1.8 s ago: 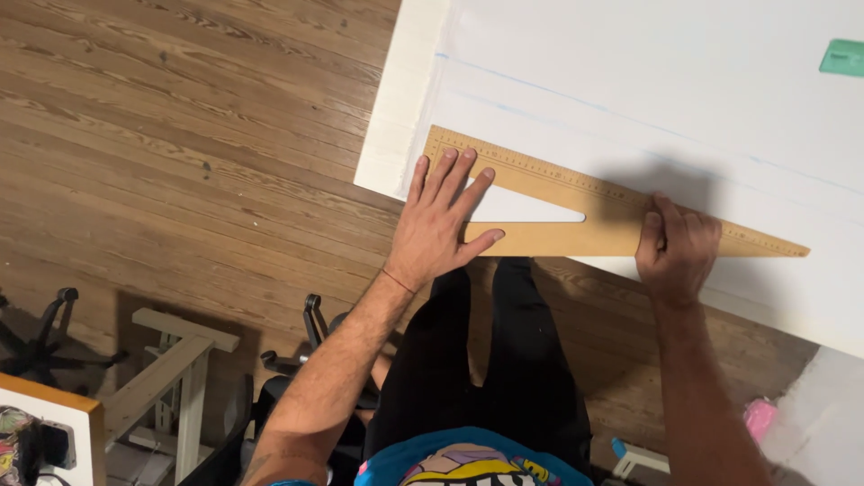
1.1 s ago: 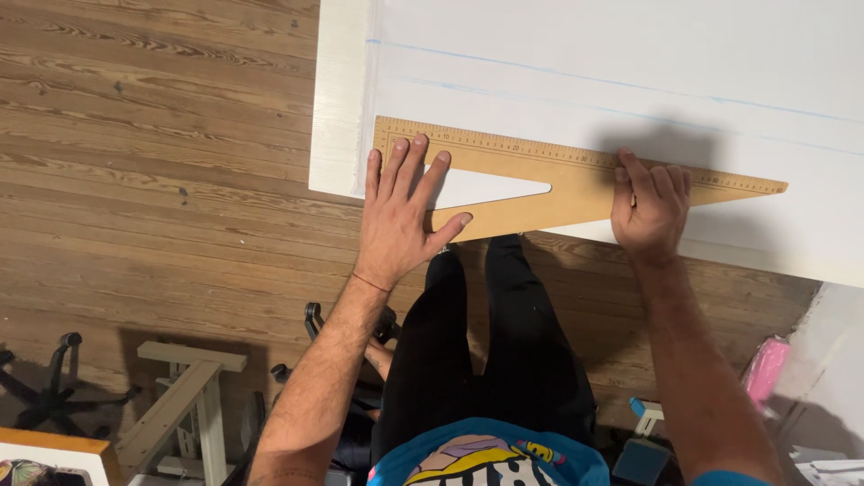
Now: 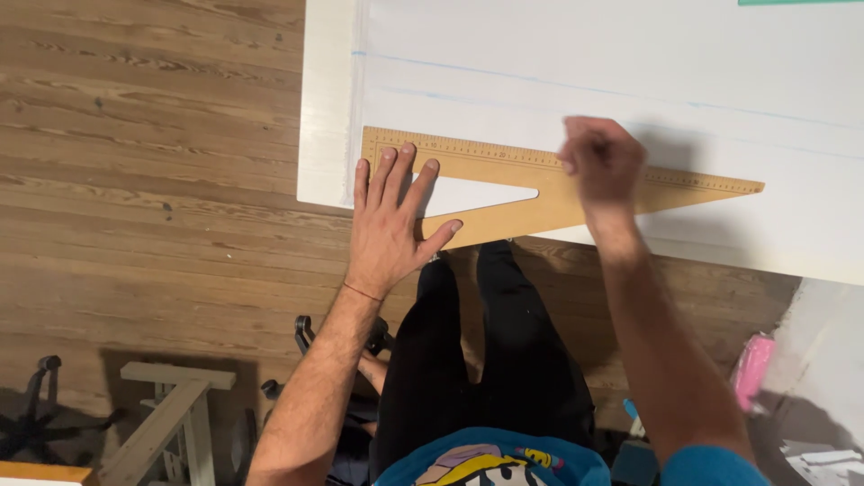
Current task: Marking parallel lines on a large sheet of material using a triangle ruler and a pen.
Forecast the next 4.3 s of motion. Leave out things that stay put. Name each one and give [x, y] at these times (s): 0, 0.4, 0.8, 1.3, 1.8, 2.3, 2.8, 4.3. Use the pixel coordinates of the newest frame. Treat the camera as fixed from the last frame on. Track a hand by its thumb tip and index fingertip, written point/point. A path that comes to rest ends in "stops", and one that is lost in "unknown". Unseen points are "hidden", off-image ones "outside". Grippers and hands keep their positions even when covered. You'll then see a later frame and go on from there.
tan triangle ruler: [548, 193] [539, 191] [533, 191] [533, 192] [536, 193] [538, 192] [538, 192] [646, 202]
small blue marking chalk: [590, 140] [498, 121] [490, 116] [484, 126] hidden hidden hidden hidden
left hand: [461, 222]/[433, 160] [457, 221]/[423, 155] [453, 219]/[420, 153] [454, 219]/[421, 152] [456, 219]/[421, 153] [459, 220]/[422, 154] [458, 221]/[422, 154] [569, 237]/[536, 165]
right hand: [568, 143]/[565, 139] [498, 124]/[499, 121] [491, 120]/[490, 114] [490, 122]/[486, 121] [485, 125]/[476, 135] [485, 119]/[480, 127] [492, 115]/[478, 130] [658, 206]/[654, 206]

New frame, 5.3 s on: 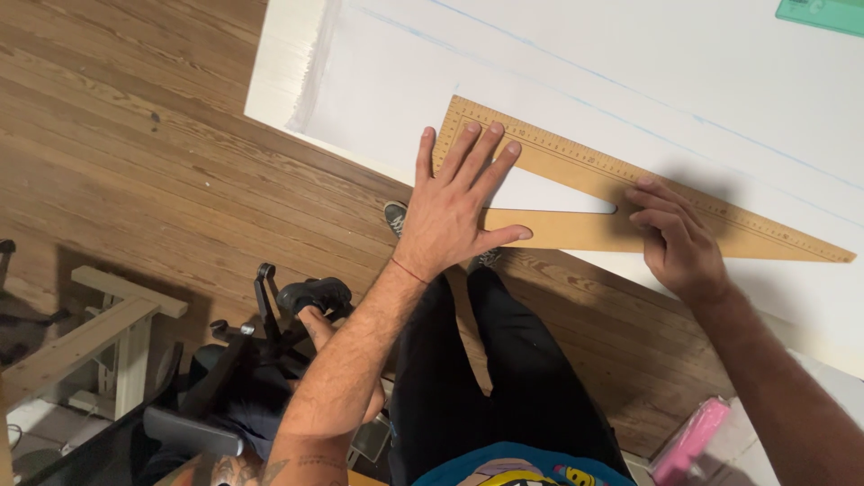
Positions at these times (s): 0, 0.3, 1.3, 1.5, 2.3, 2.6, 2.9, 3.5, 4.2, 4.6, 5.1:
tan triangle ruler: [624, 211] [628, 211] [628, 212] [629, 211] [631, 212] [631, 210] [632, 212] [678, 238] [747, 255] stops
left hand: [533, 234]/[515, 142] [535, 234]/[517, 141] [537, 234]/[518, 143] [537, 233]/[519, 142] [540, 234]/[521, 143] [538, 233]/[519, 141] [539, 234]/[519, 140] [597, 263]/[585, 172] [644, 276]/[633, 186] [651, 273]/[639, 190] [651, 273]/[640, 189]
right hand: [644, 217]/[638, 220] [647, 196]/[637, 196] [574, 126]/[570, 129] [574, 128]/[570, 131] [586, 121]/[570, 130] [588, 111]/[574, 120] [584, 120]/[567, 126] [685, 258]/[683, 262] [767, 257]/[762, 250] [671, 168]/[671, 165] [683, 176]/[680, 176]

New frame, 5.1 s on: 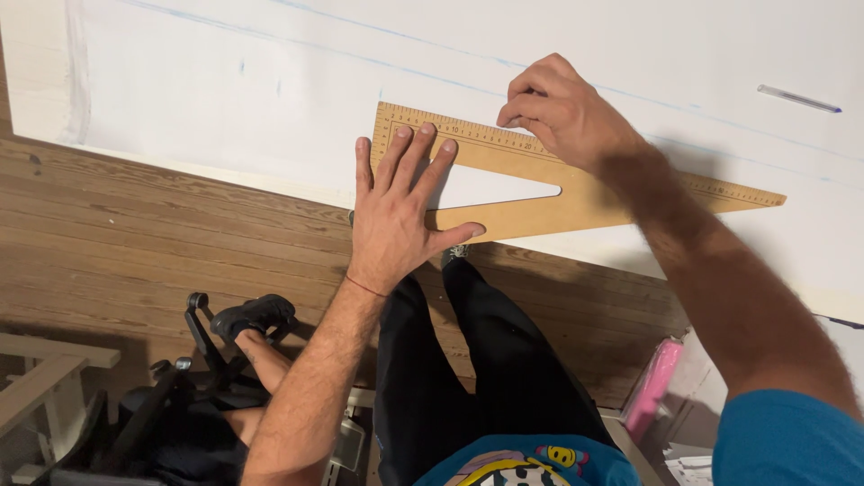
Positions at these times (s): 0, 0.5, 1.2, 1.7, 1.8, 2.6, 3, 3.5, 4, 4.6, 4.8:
tan triangle ruler: [570, 190] [572, 191] [577, 192] [657, 220] [667, 219] [684, 218] [685, 218] [688, 217] [687, 220] [689, 217] [711, 233]
left hand: [488, 226]/[453, 142] [488, 226]/[454, 141] [492, 231]/[455, 141] [579, 256]/[556, 171] [590, 257]/[567, 173] [598, 254]/[573, 170] [597, 250]/[571, 169] [598, 249]/[574, 168] [596, 252]/[572, 172] [610, 256]/[588, 172] [634, 270]/[615, 187]
right hand: [508, 122]/[502, 123] [508, 109]/[506, 110] [550, 100]/[555, 100] [652, 228]/[653, 228] [663, 225]/[663, 227] [679, 189]/[680, 183] [617, 151]/[619, 145] [634, 142]/[628, 143] [635, 139]/[613, 144] [696, 237]/[695, 231] [716, 257]/[719, 251]

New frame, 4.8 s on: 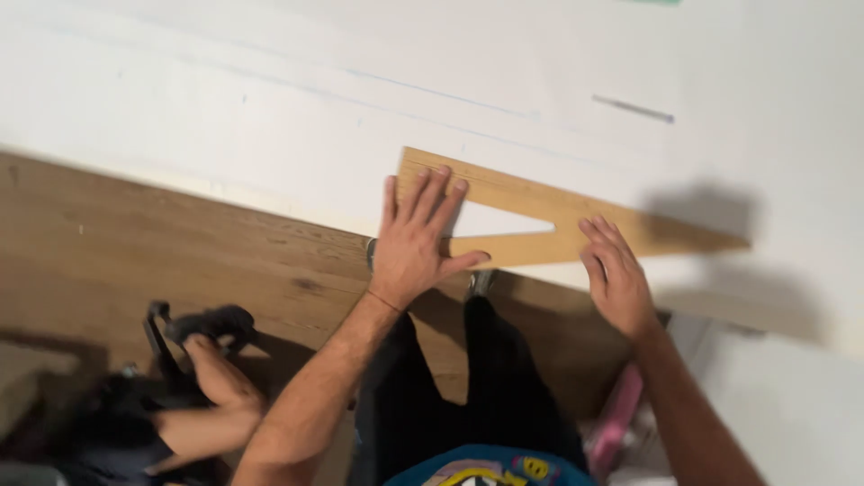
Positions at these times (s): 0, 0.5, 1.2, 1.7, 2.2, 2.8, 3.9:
tan triangle ruler: [563, 228] [629, 234] [634, 232] stops
left hand: [490, 260]/[466, 181] [562, 269]/[536, 191] [565, 268]/[539, 191] [564, 266]/[539, 191] [562, 268]/[537, 192] [558, 270]/[531, 190] [570, 269]/[543, 190]
right hand: [580, 254]/[583, 249] [642, 261]/[642, 258] [645, 260]/[648, 258] [581, 168]/[580, 164] [573, 173]/[574, 170] [570, 166]/[576, 164] [724, 247]/[723, 248]

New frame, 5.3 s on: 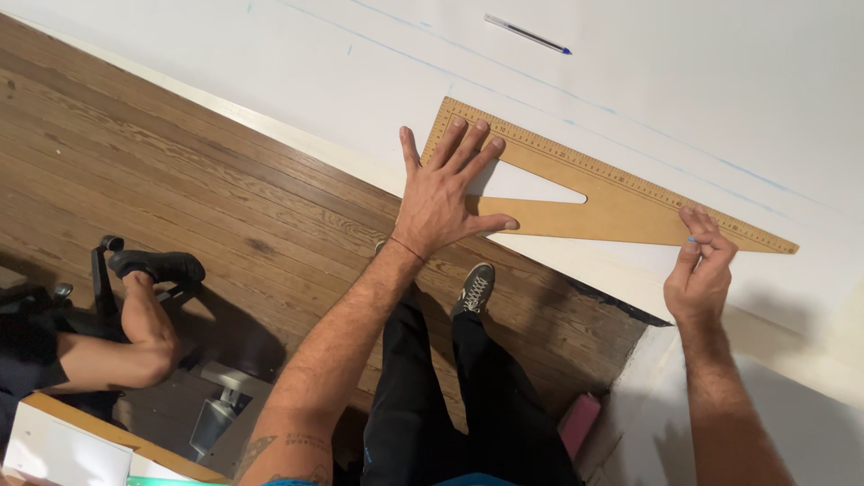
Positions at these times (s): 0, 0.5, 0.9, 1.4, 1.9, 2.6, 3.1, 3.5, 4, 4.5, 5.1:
tan triangle ruler: [595, 201] [599, 196] [596, 194] [596, 193] [596, 197] [607, 199] [697, 232] [702, 233] [689, 237] stops
small blue marking chalk: [691, 240] [639, 196] [598, 162] [551, 121] [549, 120] [644, 188] [712, 237] [712, 240] [688, 251] hidden hidden
left hand: [517, 227]/[501, 136] [519, 220]/[502, 131] [520, 220]/[502, 132] [520, 220]/[501, 132] [521, 224]/[503, 134] [529, 227]/[512, 139] [622, 261]/[603, 176] [621, 264]/[603, 173] [613, 266]/[595, 178] [615, 266]/[600, 177] [610, 261]/[597, 176]
right hand: [694, 244]/[695, 242] [677, 186]/[673, 185] [554, 127]/[545, 123] [553, 117]/[552, 114] [554, 117]/[552, 116] [607, 207]/[607, 203] [712, 235]/[710, 235] [716, 240]/[715, 242] [689, 248]/[689, 252] [678, 189]/[680, 185] [627, 172]/[624, 165]

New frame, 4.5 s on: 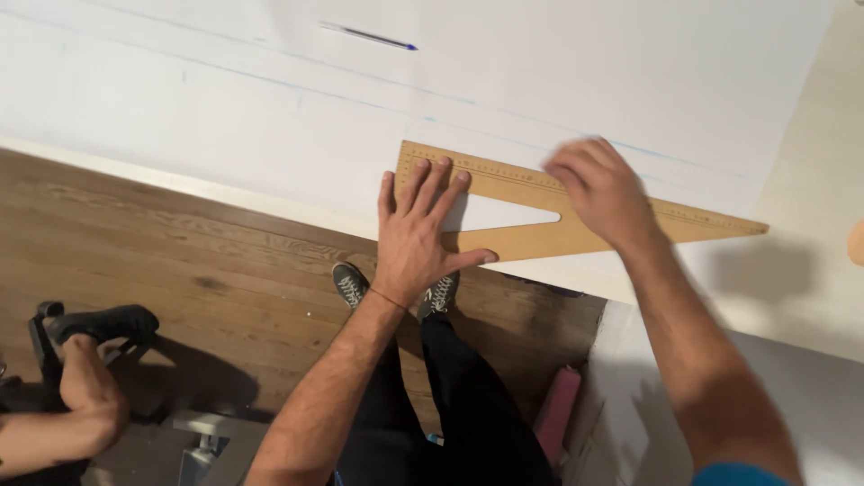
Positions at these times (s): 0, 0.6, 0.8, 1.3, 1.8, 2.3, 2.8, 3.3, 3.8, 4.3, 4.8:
tan triangle ruler: [568, 217] [565, 218] [565, 216] [562, 215] [566, 219] [567, 216] [652, 242] [665, 241] stops
left hand: [500, 259]/[467, 172] [495, 255]/[463, 172] [495, 254]/[462, 172] [493, 254]/[459, 172] [494, 256]/[461, 175] [494, 253]/[461, 172] [585, 279]/[558, 195] [593, 281]/[568, 197] [598, 276]/[568, 195] stops
right hand: [548, 169]/[549, 166] [505, 159]/[499, 153] [512, 157]/[504, 156] [526, 140]/[507, 146] [529, 143]/[511, 150] [560, 144]/[565, 147] [671, 253]/[670, 252] [691, 255]/[686, 253] [609, 180]/[608, 174] [610, 177]/[605, 177] [623, 159]/[608, 167]

